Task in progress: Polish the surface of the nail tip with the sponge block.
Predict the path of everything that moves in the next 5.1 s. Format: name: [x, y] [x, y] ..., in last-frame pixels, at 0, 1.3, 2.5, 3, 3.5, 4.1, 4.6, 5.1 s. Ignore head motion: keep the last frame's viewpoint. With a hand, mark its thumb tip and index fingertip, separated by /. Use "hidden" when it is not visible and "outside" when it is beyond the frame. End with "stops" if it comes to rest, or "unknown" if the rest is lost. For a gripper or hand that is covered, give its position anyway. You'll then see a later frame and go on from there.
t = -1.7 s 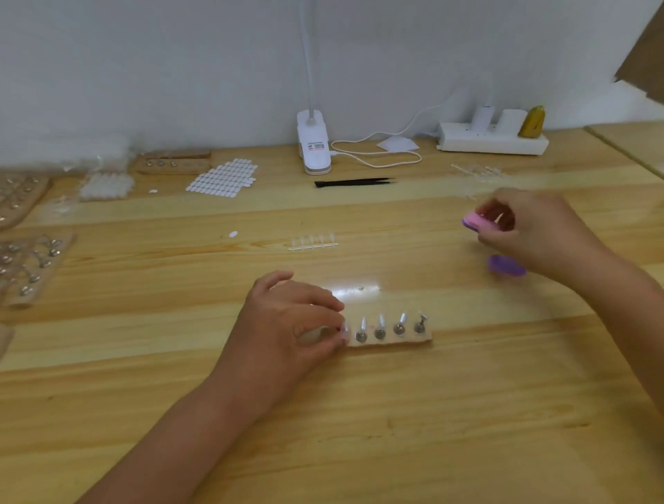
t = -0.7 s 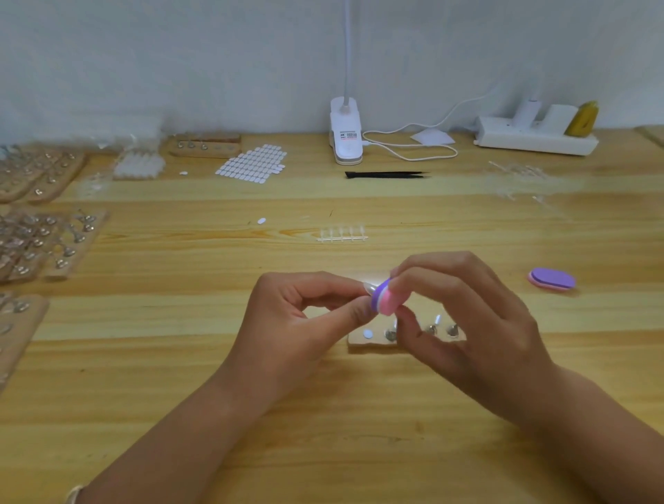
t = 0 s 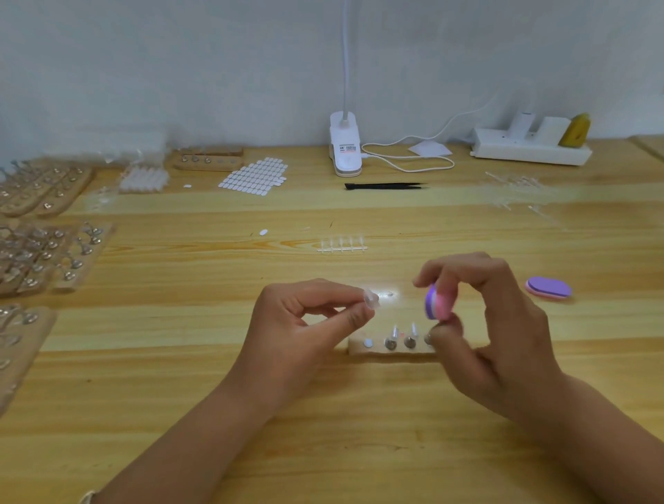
pink and purple sponge block: [438, 302] [449, 328] [404, 291] [397, 298] [389, 307] [389, 315] [427, 264] [397, 295]
clear nail tip on metal stand: [370, 299] [388, 315] [375, 313] [373, 311] [371, 308] [370, 300] [370, 286] [374, 289]
left hand: [371, 309]/[374, 297] [398, 334]/[391, 287] [392, 331]/[378, 298] [384, 320]/[378, 305] [381, 315]/[378, 299] [375, 298]/[384, 298] [373, 293]/[377, 277] [377, 305]/[381, 264]
right hand: [443, 310]/[436, 291] [397, 304]/[394, 298] [405, 304]/[407, 266] [405, 302]/[408, 268] [399, 305]/[402, 269] [395, 309]/[397, 284] [424, 278]/[435, 249] [399, 298]/[397, 277]

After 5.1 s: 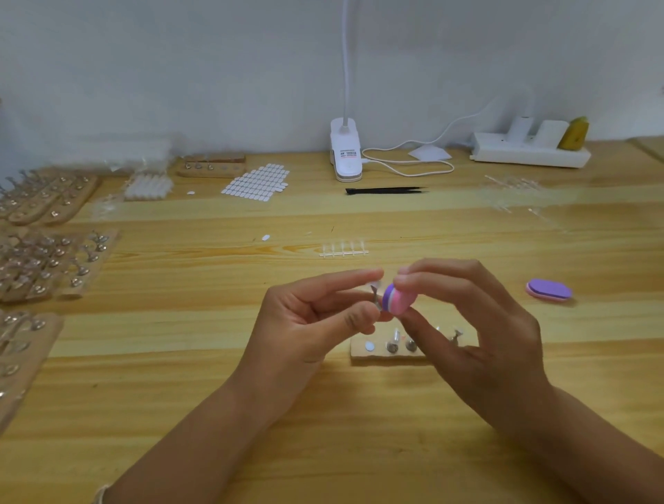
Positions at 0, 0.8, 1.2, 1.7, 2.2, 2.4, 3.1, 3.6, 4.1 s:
pink and purple sponge block: [397, 299] [451, 311] [445, 331] [450, 339] [458, 324] [455, 338] [448, 361] [464, 322] [456, 320]
clear nail tip on metal stand: [375, 293] [371, 313] [379, 321] [382, 317] [384, 315] [383, 310] [381, 320] [393, 305] [385, 314]
left hand: [378, 309]/[381, 269] [375, 319]/[365, 288] [388, 329]/[374, 291] [386, 319]/[393, 305] [379, 323]/[387, 315] [379, 323]/[384, 316] [384, 331]/[388, 325] [403, 351]/[391, 294] [393, 336]/[386, 300]
right hand: [400, 302]/[397, 281] [446, 328]/[427, 307] [395, 320]/[385, 303] [397, 315]/[393, 303] [401, 310]/[398, 308] [403, 310]/[399, 302] [406, 315]/[386, 296] [412, 294]/[408, 294] [408, 312]/[398, 292]

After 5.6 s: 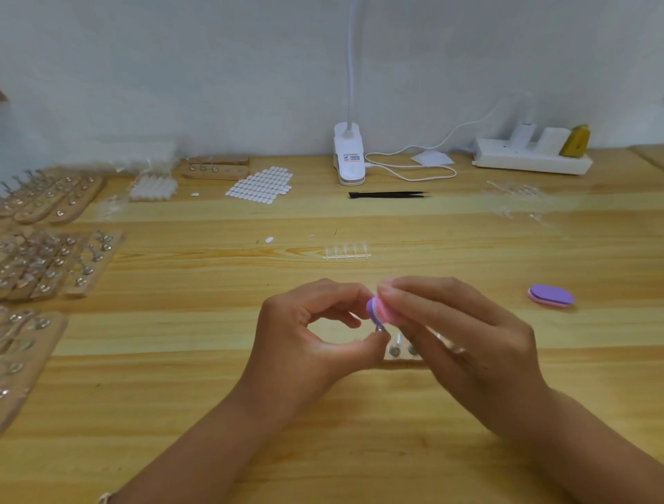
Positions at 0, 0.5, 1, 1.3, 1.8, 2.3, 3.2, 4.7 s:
pink and purple sponge block: [382, 310] [396, 297] [370, 321] [369, 320] [406, 288] [395, 318] [390, 337] [416, 291]
clear nail tip on metal stand: [379, 326] [376, 317] [375, 313] [374, 310] [373, 306] [375, 309] [376, 317] [378, 314]
left hand: [385, 332]/[387, 301] [378, 334]/[374, 306] [381, 338]/[390, 307] [382, 340]/[388, 307] [378, 332]/[375, 309] [384, 321]/[388, 301] [381, 326]/[389, 311] [367, 323]/[383, 310]
right hand: [398, 311]/[391, 281] [411, 300]/[406, 274] [402, 317]/[381, 292] [405, 311]/[381, 288] [412, 295]/[414, 272] [401, 319]/[403, 292] [403, 324]/[398, 304] [424, 289]/[422, 269]

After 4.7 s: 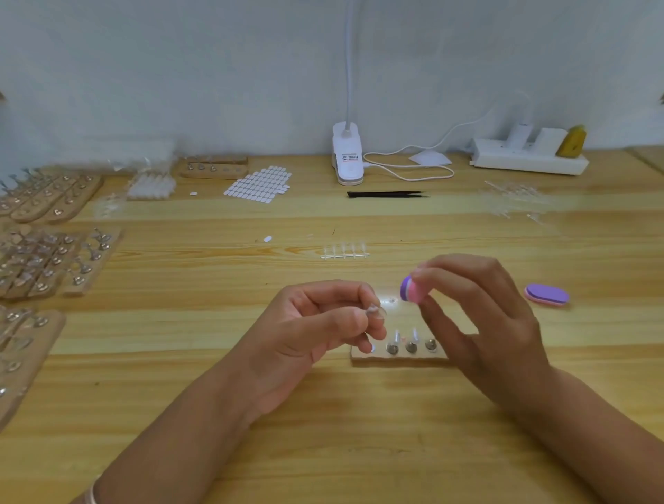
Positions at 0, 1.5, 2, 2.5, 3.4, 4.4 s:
pink and purple sponge block: [413, 290] [455, 326] [457, 326] [452, 304] [391, 310] [404, 294]
clear nail tip on metal stand: [376, 312] [377, 303] [396, 309] [388, 319] [381, 327] [380, 312]
left hand: [365, 321]/[381, 308] [371, 308]/[391, 281] [394, 318]/[404, 281] [387, 333]/[393, 297] [380, 331]/[387, 295] [379, 326]/[388, 297]
right hand: [421, 288]/[419, 268] [448, 335]/[438, 320] [405, 304]/[401, 295] [454, 326]/[441, 295] [401, 308]/[393, 289] [408, 299]/[411, 278]

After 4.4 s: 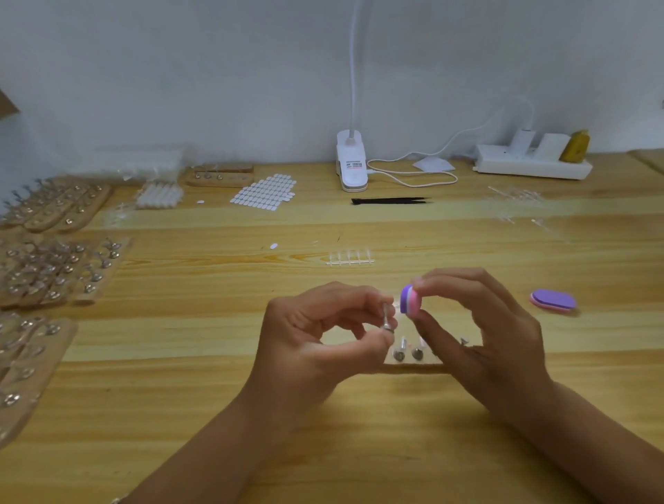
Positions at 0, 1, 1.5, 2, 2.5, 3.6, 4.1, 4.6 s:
pink and purple sponge block: [410, 300] [400, 315] [406, 307] [403, 296] [392, 308] [426, 282] [416, 292] [417, 291]
clear nail tip on metal stand: [387, 318] [384, 306] [381, 306] [383, 317] [377, 322] [373, 325] [379, 344] [379, 357]
left hand: [386, 333]/[394, 303] [382, 321]/[397, 305] [372, 321]/[388, 307] [386, 326]/[390, 309] [381, 332]/[389, 310] [371, 337]/[382, 312] [384, 347]/[389, 330] [409, 368]/[406, 333]
right hand: [414, 305]/[417, 284] [403, 316]/[415, 295] [403, 309]/[415, 291] [413, 300]/[412, 276] [401, 310]/[396, 294] [432, 288]/[435, 273] [424, 296]/[424, 283] [425, 296]/[426, 283]

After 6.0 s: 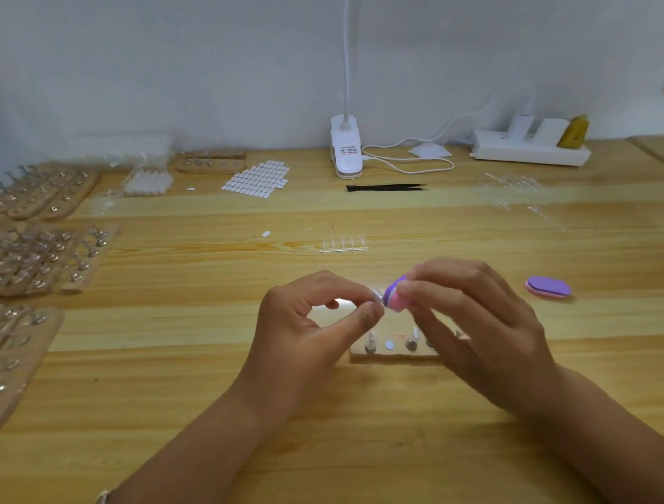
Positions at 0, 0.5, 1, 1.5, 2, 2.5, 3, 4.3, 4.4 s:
pink and purple sponge block: [396, 294] [393, 305] [399, 299] [401, 309] [412, 289] [403, 320] [413, 314] [408, 325] [398, 327]
clear nail tip on metal stand: [377, 296] [378, 297] [381, 302] [387, 312] [383, 304] [385, 309] stops
left hand: [384, 309]/[382, 304] [389, 310]/[385, 305] [387, 317]/[385, 307] [394, 322]/[392, 311] [381, 311]/[390, 314] [375, 305]/[394, 316] [380, 309]/[399, 315] [380, 310]/[394, 325] [380, 309]/[398, 325]
right hand: [413, 292]/[400, 282] [405, 301]/[394, 289] [414, 298]/[406, 283] [413, 302]/[410, 286] [423, 290]/[419, 274] [413, 313]/[408, 295] [418, 308]/[418, 289] [416, 315]/[416, 295] [408, 319]/[406, 298]

